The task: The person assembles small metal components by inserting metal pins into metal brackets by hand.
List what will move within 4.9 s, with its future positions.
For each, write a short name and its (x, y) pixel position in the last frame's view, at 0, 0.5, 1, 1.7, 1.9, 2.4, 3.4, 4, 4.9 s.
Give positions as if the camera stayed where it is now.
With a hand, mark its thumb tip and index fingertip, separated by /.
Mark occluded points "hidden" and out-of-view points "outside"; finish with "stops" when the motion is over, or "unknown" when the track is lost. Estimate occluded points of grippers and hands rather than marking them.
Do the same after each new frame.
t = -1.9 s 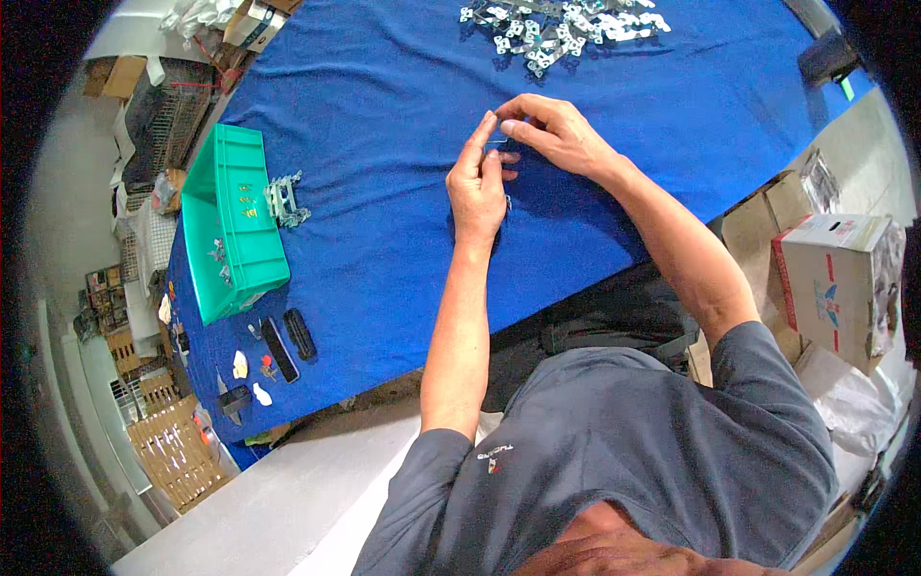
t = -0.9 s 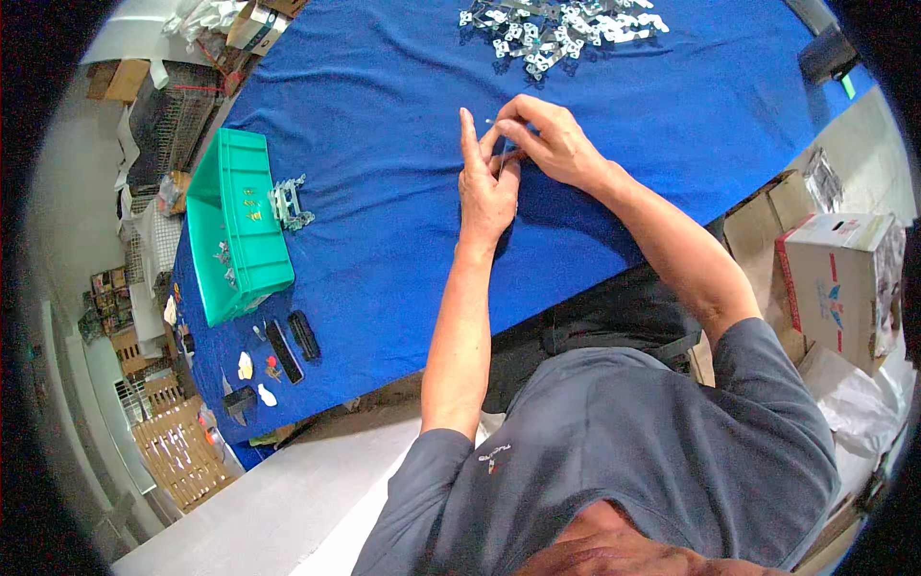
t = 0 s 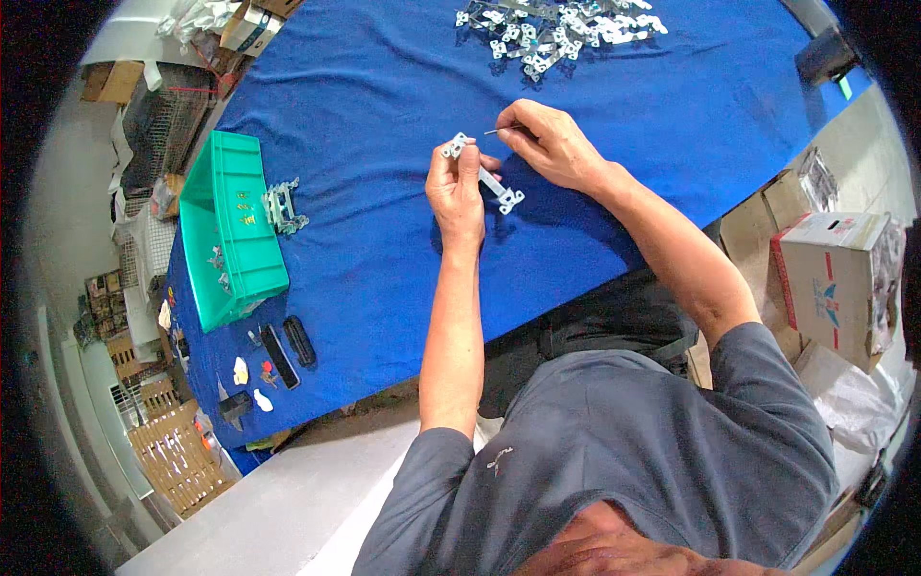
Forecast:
thin metal pin: (497, 131) (493, 137) (495, 137) (489, 134) (491, 134) (500, 110) (496, 134) (482, 130) (486, 127)
left hand: (474, 147)/(476, 137) (473, 147)/(478, 131) (484, 151)/(483, 135) (492, 153)/(477, 123) (495, 152)/(481, 120) (476, 150)/(474, 129) (480, 152)/(478, 130) (488, 166)/(487, 128) (465, 148)/(461, 127)

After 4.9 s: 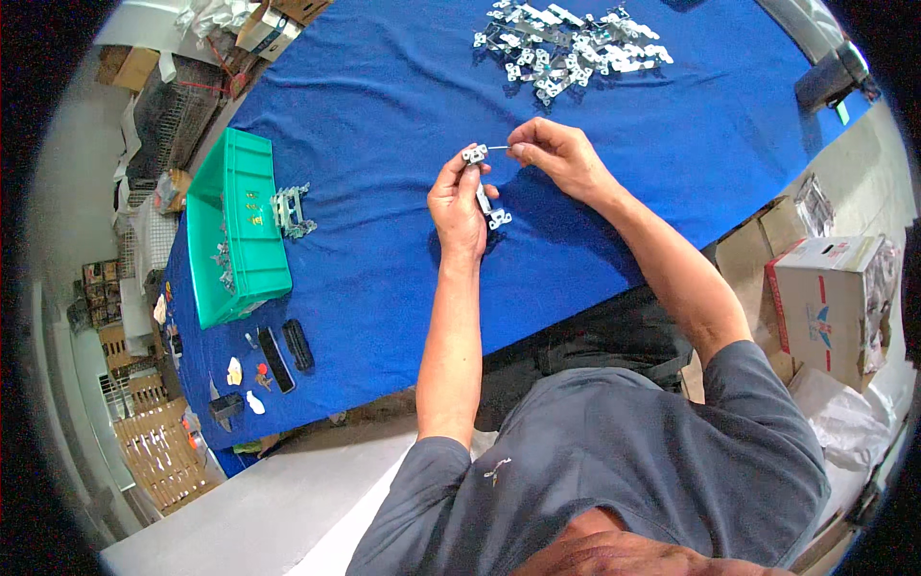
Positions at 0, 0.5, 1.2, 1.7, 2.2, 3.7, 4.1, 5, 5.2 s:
silver metal hinge bracket: (484, 192) (492, 192) (492, 194) (497, 197) (494, 193) (502, 198) (506, 200) (493, 197) (495, 198)
thin metal pin: (498, 147) (502, 151) (504, 156) (502, 154) (511, 133) (493, 147) (489, 154) (507, 151) (507, 152)
left hand: (476, 166)/(473, 146) (490, 170)/(488, 151) (492, 173)/(491, 147) (500, 177)/(506, 156) (494, 164)/(491, 147) (507, 173)/(503, 150) (510, 183)/(511, 162) (495, 168)/(491, 150) (498, 169)/(494, 152)
right hand: (516, 147)/(511, 140) (518, 153)/(516, 146) (513, 158)/(502, 140) (506, 162)/(492, 152) (522, 139)/(514, 130) (510, 167)/(496, 146) (506, 185)/(492, 150) (513, 149)/(506, 148) (513, 152)/(510, 149)

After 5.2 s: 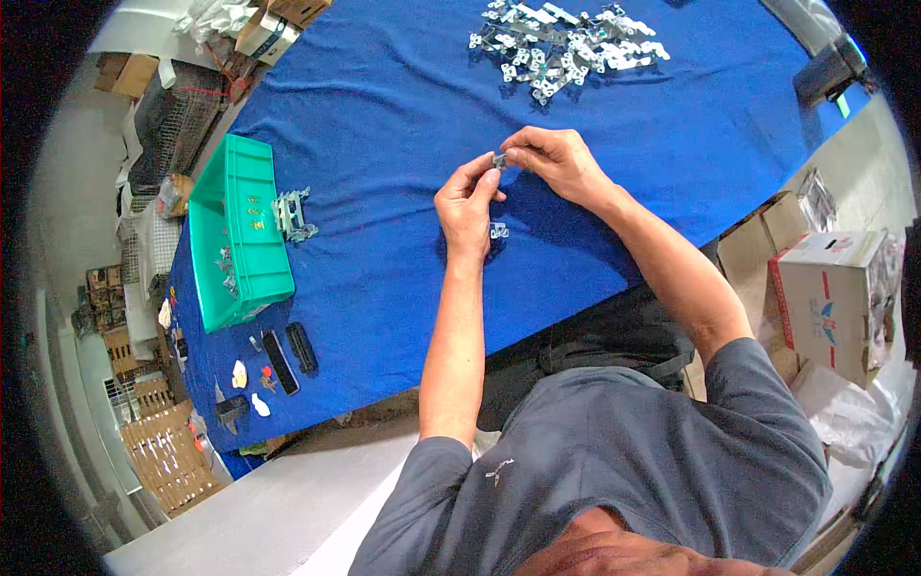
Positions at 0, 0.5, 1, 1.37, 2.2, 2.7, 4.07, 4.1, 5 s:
silver metal hinge bracket: (494, 199) (496, 198) (500, 201) (503, 207) (299, 209) (298, 208) hidden hidden hidden
thin metal pin: (504, 153) (495, 159) (485, 153) (483, 160) hidden hidden hidden hidden (493, 153)
silver metal hinge bracket: hidden hidden hidden hidden hidden hidden (508, 16) (494, 36) (460, 164)
left hand: (495, 170)/(491, 153) (492, 168)/(487, 150) (502, 173)/(497, 152) (510, 177)/(509, 159) (331, 186)/(327, 174) (305, 211)/(293, 191) (492, 27)/(482, 28) (480, 39)/(470, 44) (427, 130)/(442, 151)
right hand: (510, 153)/(507, 149) (507, 168)/(502, 162) (509, 161)/(505, 145) (505, 179)/(484, 153) (513, 146)/(507, 129) (503, 152)/(501, 135) (494, 170)/(494, 150) (493, 170)/(494, 150) (521, 155)/(518, 139)

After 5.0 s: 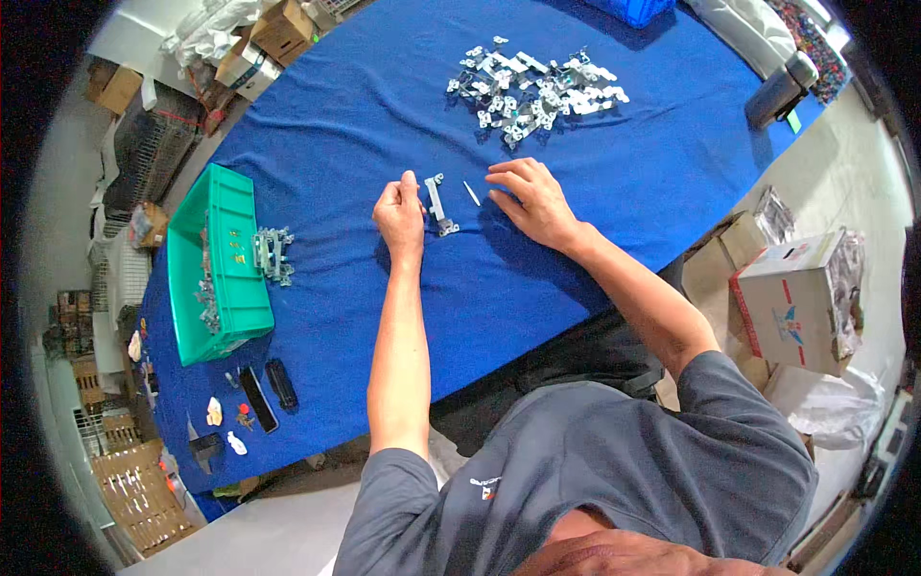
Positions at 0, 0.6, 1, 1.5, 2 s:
right hand: (494, 196)/(492, 181) (562, 389)/(577, 384) (572, 326)/(563, 309) (561, 276)/(555, 258) (543, 285)/(537, 265)

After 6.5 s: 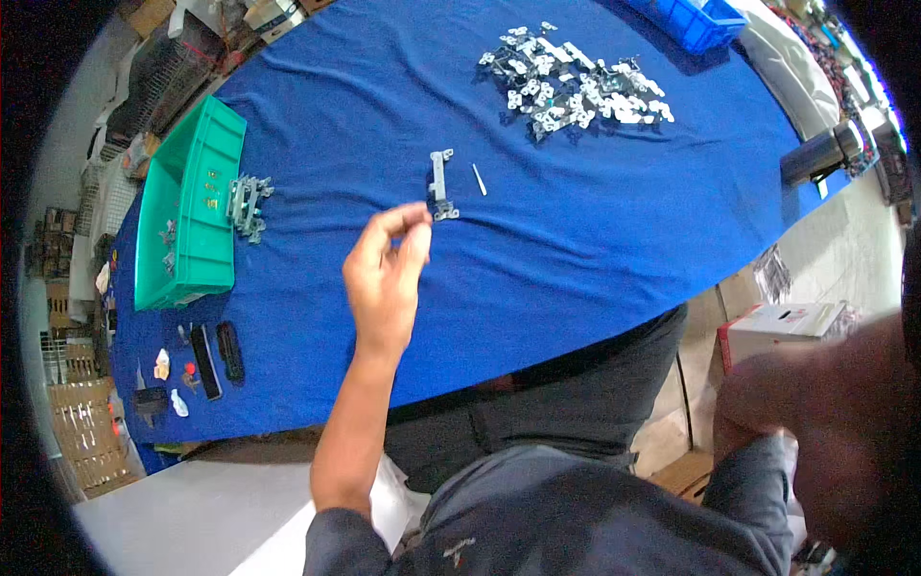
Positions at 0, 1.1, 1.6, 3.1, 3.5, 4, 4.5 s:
thin metal pin: (479, 179) (463, 120) (448, 130) (450, 138) (447, 137) (448, 130) (461, 134)
left hand: (422, 230)/(423, 211) (429, 154)/(432, 131) (432, 155)/(435, 137) (439, 158)/(433, 142) (439, 156)/(436, 141) (429, 152)/(441, 140) (441, 157)/(455, 146)
right hand: (819, 325)/(898, 227) (474, 128)/(474, 135) (466, 144)/(462, 135) (461, 153)/(463, 147) (460, 156)/(461, 147) (452, 151)/(443, 132) (452, 157)/(443, 132)

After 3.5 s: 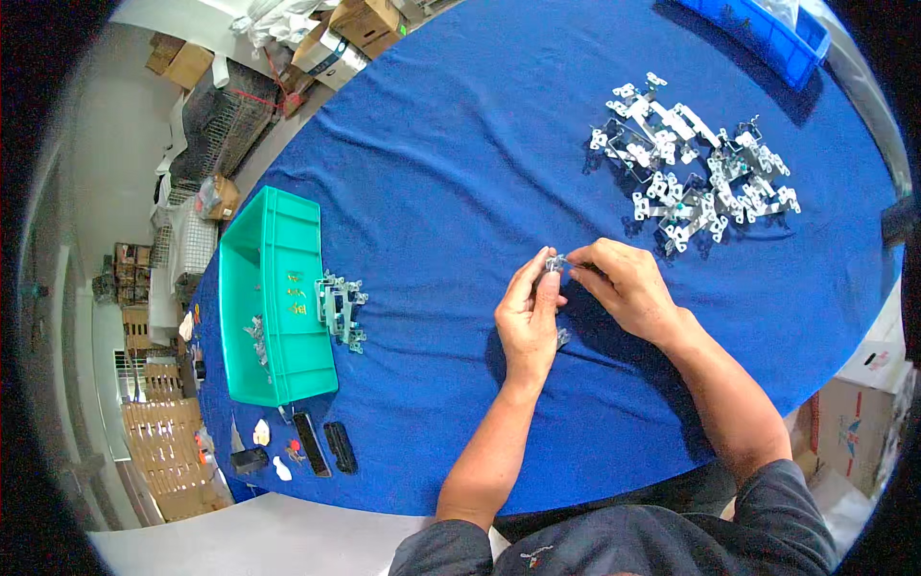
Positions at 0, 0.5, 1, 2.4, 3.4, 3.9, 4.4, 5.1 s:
thin metal pin: (566, 261) (568, 261) (584, 264) (563, 260) (582, 263) (558, 256) (578, 248) (574, 258)
left hand: (554, 273)/(547, 248) (545, 276)/(556, 254) (560, 286)/(573, 264) (549, 271)/(546, 252) (569, 286)/(581, 267) (552, 277)/(564, 257) (543, 269)/(547, 250) (560, 274)/(560, 257)
right hand: (579, 275)/(579, 264) (574, 282)/(558, 248) (573, 290)/(557, 246) (582, 270)/(572, 256) (571, 307)/(557, 249) (573, 289)/(556, 252) (591, 244)/(583, 240) (590, 249)/(580, 247)

